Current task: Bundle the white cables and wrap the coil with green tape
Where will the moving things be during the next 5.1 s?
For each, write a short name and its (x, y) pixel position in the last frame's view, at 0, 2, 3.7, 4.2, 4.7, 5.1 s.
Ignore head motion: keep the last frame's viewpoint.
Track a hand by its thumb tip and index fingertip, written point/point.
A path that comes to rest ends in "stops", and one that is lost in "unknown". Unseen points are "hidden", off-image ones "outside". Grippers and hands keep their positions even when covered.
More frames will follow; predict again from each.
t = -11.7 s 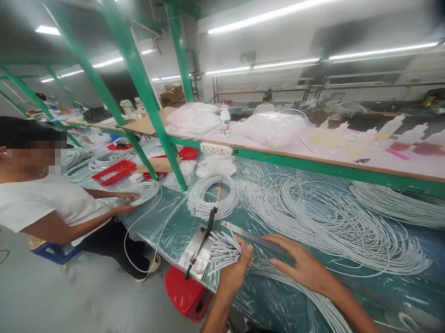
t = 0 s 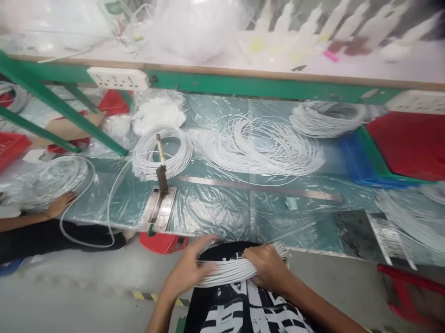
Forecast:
bundle of white cables: (228, 271) (139, 266) (163, 248) (170, 237) (165, 242) (173, 242)
green tape roll: (292, 203) (228, 267) (182, 284) (196, 271) (208, 260) (216, 252)
left hand: (212, 263)/(212, 240) (141, 291)/(141, 259) (171, 259)/(171, 266) (175, 254)/(170, 251) (178, 250)/(172, 257) (178, 251)/(177, 252)
right hand: (252, 267)/(250, 265) (218, 272)/(211, 244) (193, 293)/(180, 261) unknown

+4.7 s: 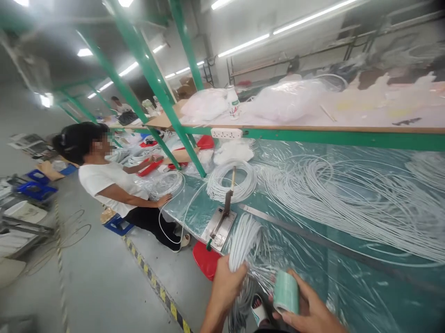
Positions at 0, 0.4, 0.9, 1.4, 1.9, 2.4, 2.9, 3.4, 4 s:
bundle of white cables: (240, 248) (248, 250) (271, 260) (292, 265) (310, 269) (313, 275) (310, 275) (326, 327) (330, 329)
green tape roll: (279, 283) (286, 282) (287, 279) (313, 293) (329, 299) (340, 303) (363, 313) (311, 278) (294, 283)
left hand: (251, 259)/(241, 265) (254, 258)/(247, 262) (266, 267)/(261, 268) (289, 273)/(261, 254) (308, 281)/(294, 268) (313, 281)/(297, 267) (311, 282)/(303, 278) outside/(323, 306) outside/(322, 304)

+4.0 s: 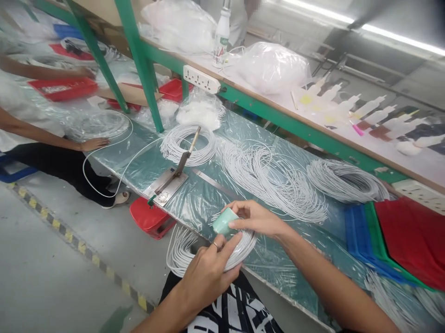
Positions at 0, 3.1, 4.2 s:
bundle of white cables: (240, 250) (288, 221) (282, 229)
green tape roll: (225, 223) (318, 244) (306, 252)
left hand: (236, 261)/(240, 236) (303, 224)/(291, 226) (287, 234)/(286, 238)
right hand: (230, 228)/(232, 222) (321, 239)/(306, 228) (302, 249)/(292, 238)

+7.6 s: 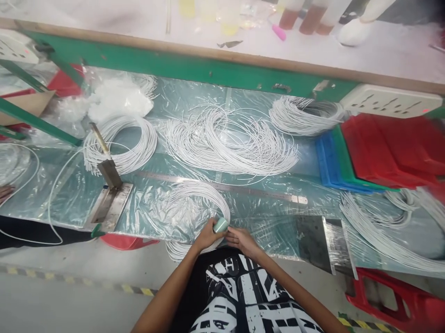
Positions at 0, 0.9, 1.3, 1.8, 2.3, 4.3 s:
bundle of white cables: (223, 211) (221, 217) (218, 219) (218, 218) (221, 222) (216, 223)
green tape roll: (220, 226) (213, 224) (218, 229) (224, 236) hidden hidden
left hand: (225, 233)/(218, 228) (218, 228)/(219, 229) (213, 222)/(216, 231) (220, 229)/(217, 234) (225, 230)/(222, 233) unknown
right hand: (227, 227)/(226, 230) (225, 228)/(224, 226) (215, 230)/(212, 224) (223, 229)/(223, 232) unknown

